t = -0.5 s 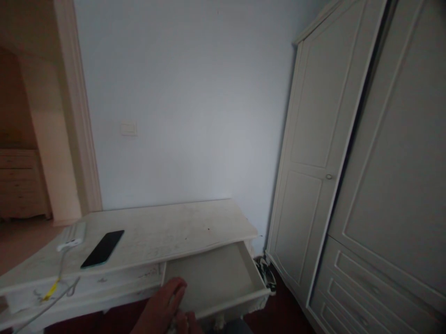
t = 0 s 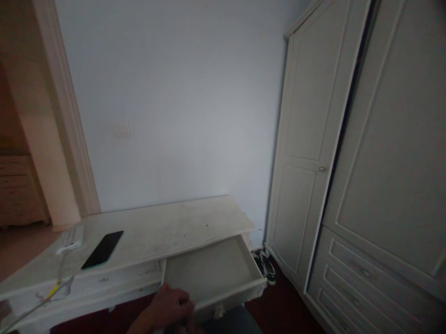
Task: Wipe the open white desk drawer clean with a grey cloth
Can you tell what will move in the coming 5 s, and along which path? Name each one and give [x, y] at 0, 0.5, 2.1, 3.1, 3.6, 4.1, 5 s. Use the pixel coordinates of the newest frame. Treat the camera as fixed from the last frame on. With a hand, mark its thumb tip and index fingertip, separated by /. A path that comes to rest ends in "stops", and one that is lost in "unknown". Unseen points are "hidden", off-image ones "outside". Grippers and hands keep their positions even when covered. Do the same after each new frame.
grey patterned cloth: hidden hidden [189, 315] [250, 300] [207, 305] [196, 305] [253, 297]
left hand: [194, 302]/[190, 311] [204, 294]/[201, 305] [199, 282]/[202, 297] [199, 312]/[195, 303] [200, 285]/[198, 298] [200, 283]/[201, 290] [201, 303]/[195, 299]

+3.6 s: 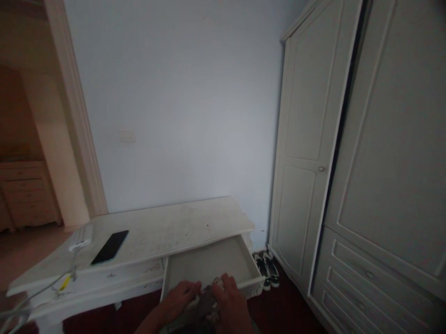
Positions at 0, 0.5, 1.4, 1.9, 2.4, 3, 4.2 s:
grey patterned cloth: [206, 304] [196, 303] [252, 297] [249, 296] [246, 295] hidden [254, 298]
left hand: [199, 283]/[198, 297] [199, 282]/[201, 290] [201, 301]/[195, 298] [198, 282]/[191, 302] [198, 281]/[191, 300] [192, 276]/[196, 279] [199, 297]/[195, 299]
right hand: [214, 315]/[209, 288] [211, 302]/[203, 287] [259, 309]/[251, 281] unknown

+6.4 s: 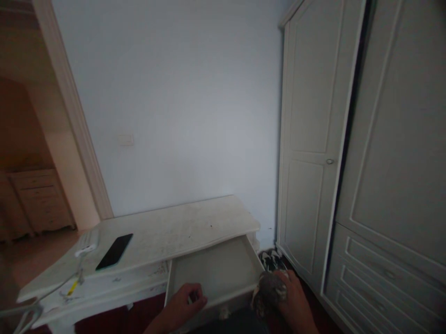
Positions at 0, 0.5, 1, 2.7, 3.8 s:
grey patterned cloth: [269, 291] [269, 291] [268, 291] [265, 289] [240, 301]
right hand: [277, 292]/[270, 273] [274, 289]/[270, 276] [278, 297]/[269, 275] [278, 288]/[266, 274] [251, 301]/[243, 282]

